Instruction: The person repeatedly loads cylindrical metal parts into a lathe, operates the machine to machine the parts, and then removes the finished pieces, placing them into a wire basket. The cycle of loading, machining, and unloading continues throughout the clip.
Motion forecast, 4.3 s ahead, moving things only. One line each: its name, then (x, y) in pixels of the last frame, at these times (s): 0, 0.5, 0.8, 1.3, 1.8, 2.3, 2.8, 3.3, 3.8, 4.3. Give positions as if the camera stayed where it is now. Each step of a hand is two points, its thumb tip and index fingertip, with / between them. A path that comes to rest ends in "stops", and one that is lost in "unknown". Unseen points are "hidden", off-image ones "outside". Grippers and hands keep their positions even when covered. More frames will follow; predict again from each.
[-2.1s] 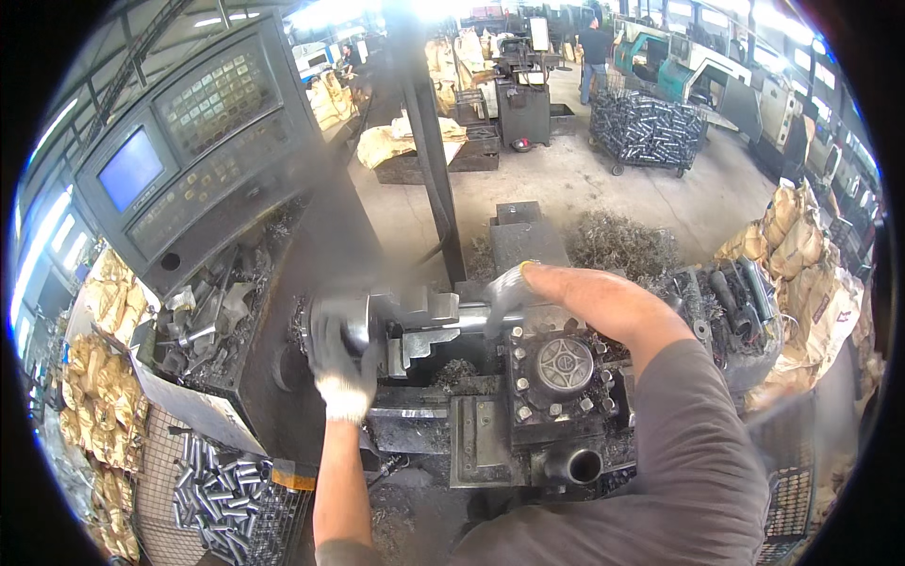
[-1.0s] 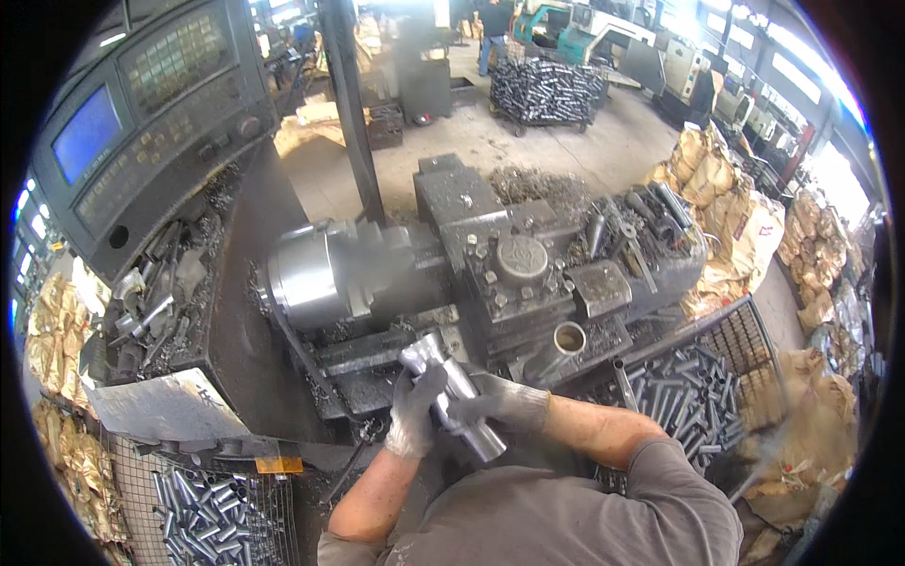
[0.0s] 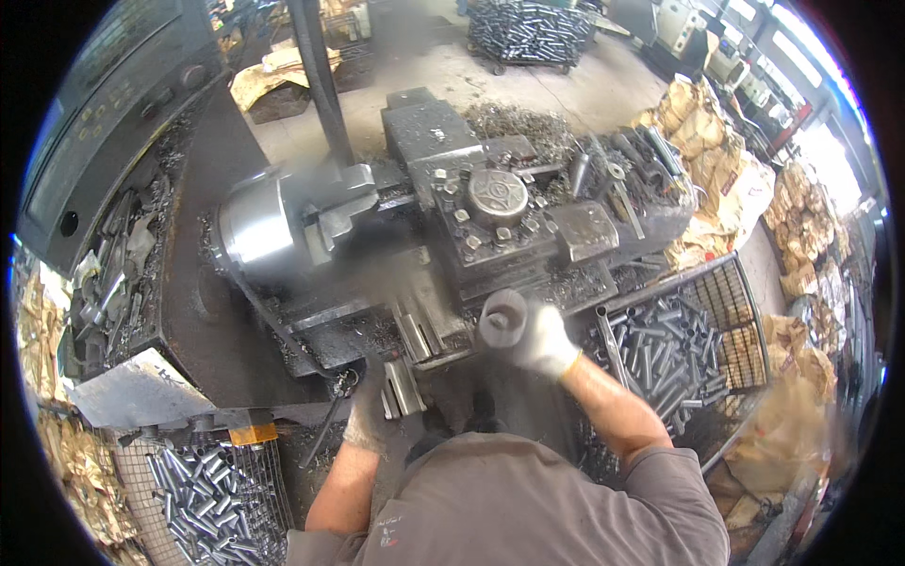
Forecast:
flared steel tube: (503, 323) (363, 377) (414, 320) (406, 155) (388, 185) (389, 184) (398, 172) (398, 172) hidden hidden
steel half sleeve: (402, 388) (356, 384) (406, 332) hidden hidden hidden hidden hidden hidden hidden
steel half sleeve: (417, 330) (408, 333) (412, 309) hidden hidden hidden hidden hidden hidden hidden
left hand: (363, 354)/(407, 352) (330, 349)/(359, 344) (358, 298)/(396, 279) (360, 273)/(357, 265) (266, 466)/(278, 457) (257, 450)/(265, 445) (208, 243)/(184, 216) (225, 168)/(190, 140) outside (698, 516)/(707, 514)
right hand: (488, 335)/(494, 311) (414, 345)/(419, 323) (404, 353)/(415, 322) (453, 152)/(430, 137) (415, 210)/(407, 191) (411, 197)/(400, 165) (490, 326)/(475, 301) (479, 382)/(465, 366) (429, 508)/(419, 502) (438, 565)/(429, 558)

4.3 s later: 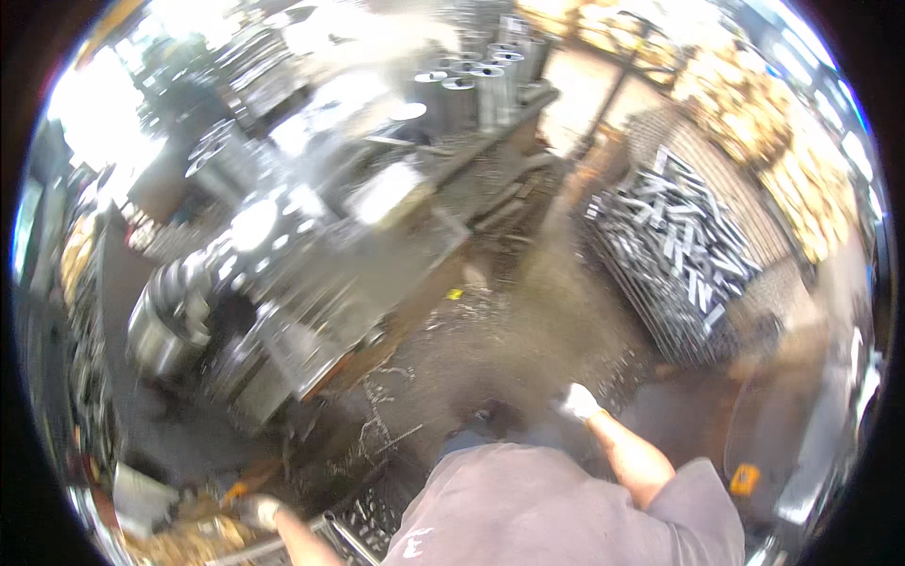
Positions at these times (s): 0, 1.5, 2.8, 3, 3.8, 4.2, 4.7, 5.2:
flared steel tube: hidden hidden (596, 242) (533, 290) (259, 335) (247, 334) stops
flared steel tube: hidden hidden (585, 224) (527, 266) (258, 146) (255, 154) stops
left hand: (249, 499)/(237, 499) (616, 107)/(613, 100) (563, 234)/(571, 232) (523, 282)/(507, 270) (298, 331)/(272, 327) (282, 360)/(267, 334) (169, 340)/(139, 313) (165, 330)/(132, 305)
right hand: (545, 406)/(550, 400) (682, 211)/(685, 215) (638, 296)/(633, 285) (553, 296)/(533, 262) (268, 167)/(273, 151) (276, 185)/(282, 175) (226, 219)/(218, 211) (246, 272)/(254, 258)

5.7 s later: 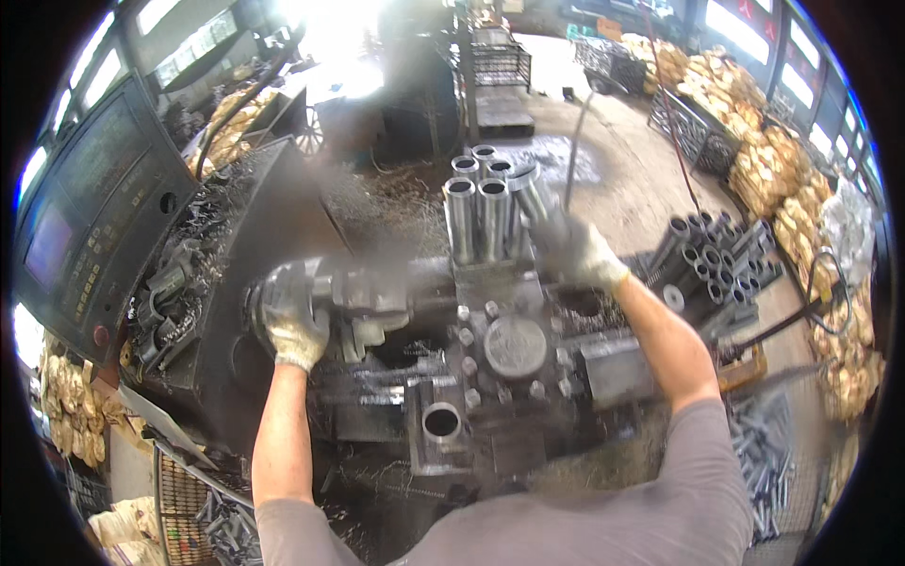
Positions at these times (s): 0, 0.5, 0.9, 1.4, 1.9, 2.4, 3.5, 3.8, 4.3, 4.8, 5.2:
flared steel tube: (443, 423) (443, 423) (443, 423) (442, 414) (358, 450) (397, 428) (430, 294) stops
flared steel tube: (534, 202) (380, 488) (448, 469) (530, 443) (533, 447) (533, 447) (533, 447) (533, 447) (533, 447) (533, 447) (534, 440)
steel half sleeve: hidden (404, 484) (424, 478) (425, 425) (349, 449) (395, 437) hidden hidden hidden hidden hidden
steel half sleeve: hidden (407, 466) (416, 455) (426, 444) (433, 436) (417, 430) hidden hidden hidden hidden hidden
left hand: (315, 311)/(305, 265) (420, 482)/(426, 451) (404, 459)/(420, 453) (458, 412)/(434, 384) (305, 421)/(351, 410) (367, 383)/(407, 368) (257, 493)/(275, 498) (256, 481)/(272, 482) (141, 337)/(110, 311) (288, 464)/(282, 456) outside
right hand: (535, 265)/(541, 224) (441, 509)/(420, 447) (464, 502)/(468, 475) (514, 449)/(529, 428) (437, 455)/(442, 446) (396, 481)/(413, 434) (443, 315)/(460, 303) (435, 309)/(440, 277) (628, 363)/(630, 346) (600, 436)/(605, 419) (538, 443)/(543, 409)

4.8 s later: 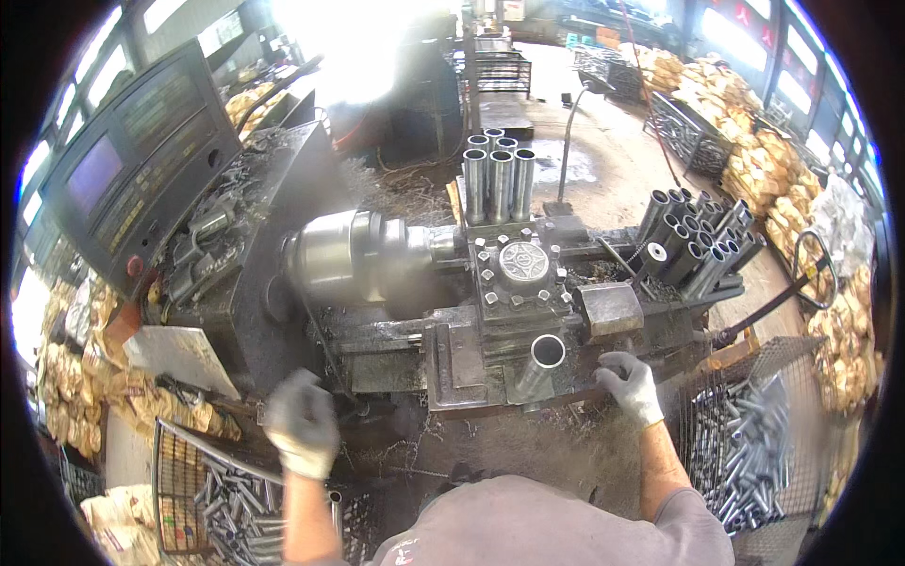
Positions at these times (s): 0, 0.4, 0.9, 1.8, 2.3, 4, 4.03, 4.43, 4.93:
flared steel tube: (539, 366) (541, 366) outside hidden hidden hidden hidden hidden hidden
left hand: (311, 389)/(307, 378) outside outside outside outside unknown
right hand: (600, 373)/(604, 359) (544, 383)/(547, 351) outside unknown

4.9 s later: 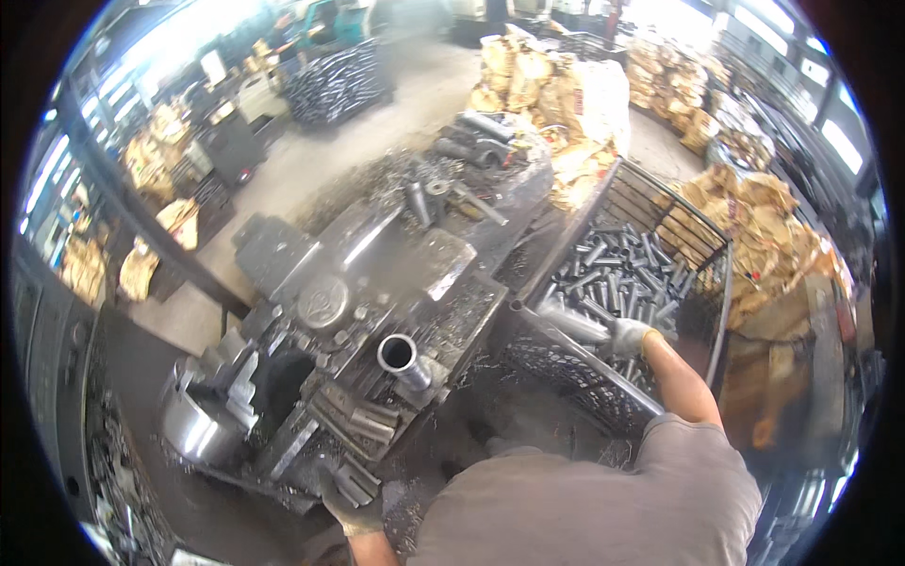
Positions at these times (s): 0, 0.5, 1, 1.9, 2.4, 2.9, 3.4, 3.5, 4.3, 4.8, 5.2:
flared steel tube: (404, 364) (367, 426) (345, 489) (214, 332) (257, 329) (248, 336) (205, 388) (205, 388) (205, 388) hidden hidden
steel half sleeve: (355, 481) (391, 461) (351, 489) (227, 344) hidden hidden hidden hidden hidden hidden hidden
steel half sleeve: (368, 422) (368, 422) (360, 429) (214, 332) hidden hidden hidden hidden hidden hidden hidden
thin black lever: hidden (346, 550) (346, 550) (346, 550) (345, 533) (345, 547) (305, 565) (305, 565) hidden hidden hidden
left hand: (318, 467)/(337, 444) (362, 443)/(371, 430) (318, 470)/(347, 452) (306, 387)/(301, 379) outside/(337, 557) outside outside (214, 547)/(188, 546) (384, 531)/(375, 534) (730, 445)/(722, 442) (755, 398)/(747, 388)
right hand: (589, 357)/(594, 344) (399, 408)/(385, 374) (372, 448)/(348, 418) (266, 319)/(237, 298) (291, 340)/(279, 324) (276, 346)/(260, 327) (327, 389)/(305, 381) (371, 431)/(347, 426) (421, 487)/(403, 484) outside outside

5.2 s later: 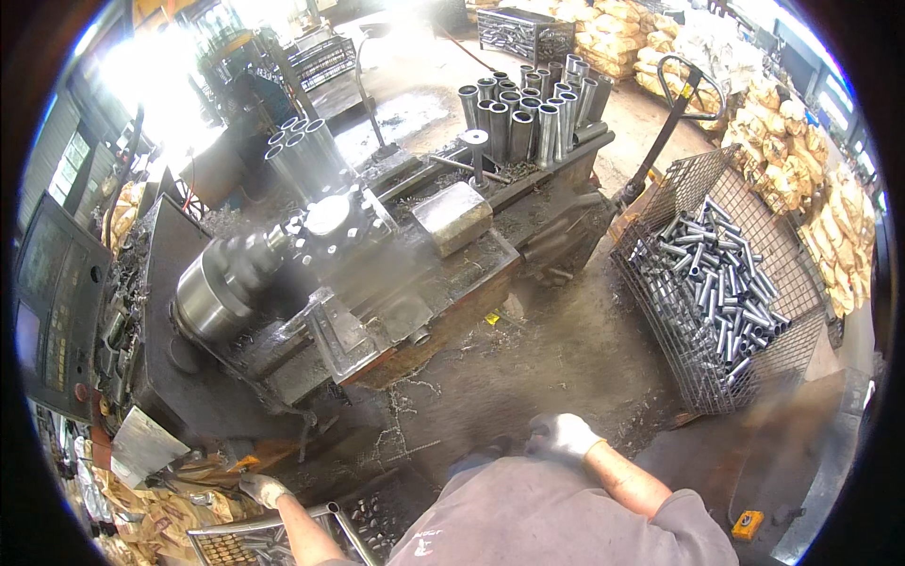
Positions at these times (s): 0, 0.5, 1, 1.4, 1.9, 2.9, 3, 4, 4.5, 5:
flared steel tube: (277, 241) (277, 241) (277, 241) (277, 241) (277, 241) (277, 241) (277, 241) (277, 241) (293, 232) (280, 224)
flared steel tube: hidden hidden hidden hidden (746, 255) (455, 348) (386, 360) (305, 308) stops
flared steel tube: hidden hidden hidden hidden (750, 273) (532, 284) (489, 287) (397, 283) stops
left hand: (240, 472)/(244, 478) (426, 357)/(419, 355) (691, 208)/(695, 189) (681, 159)/(677, 144) (686, 161)/(684, 150) (478, 362)/(449, 362) (416, 363)/(391, 365) (210, 293)/(183, 274) (235, 286)/(196, 273) (235, 288)/(197, 275)
right hand: (533, 440)/(534, 424) (585, 380)/(584, 371) (711, 287)/(717, 289) (736, 257)/(748, 254) (742, 269)/(748, 276) (538, 307)/(516, 285) (490, 310)/(468, 283) (297, 230)/(288, 205) (319, 227)/(312, 221) (286, 227)/(274, 214)

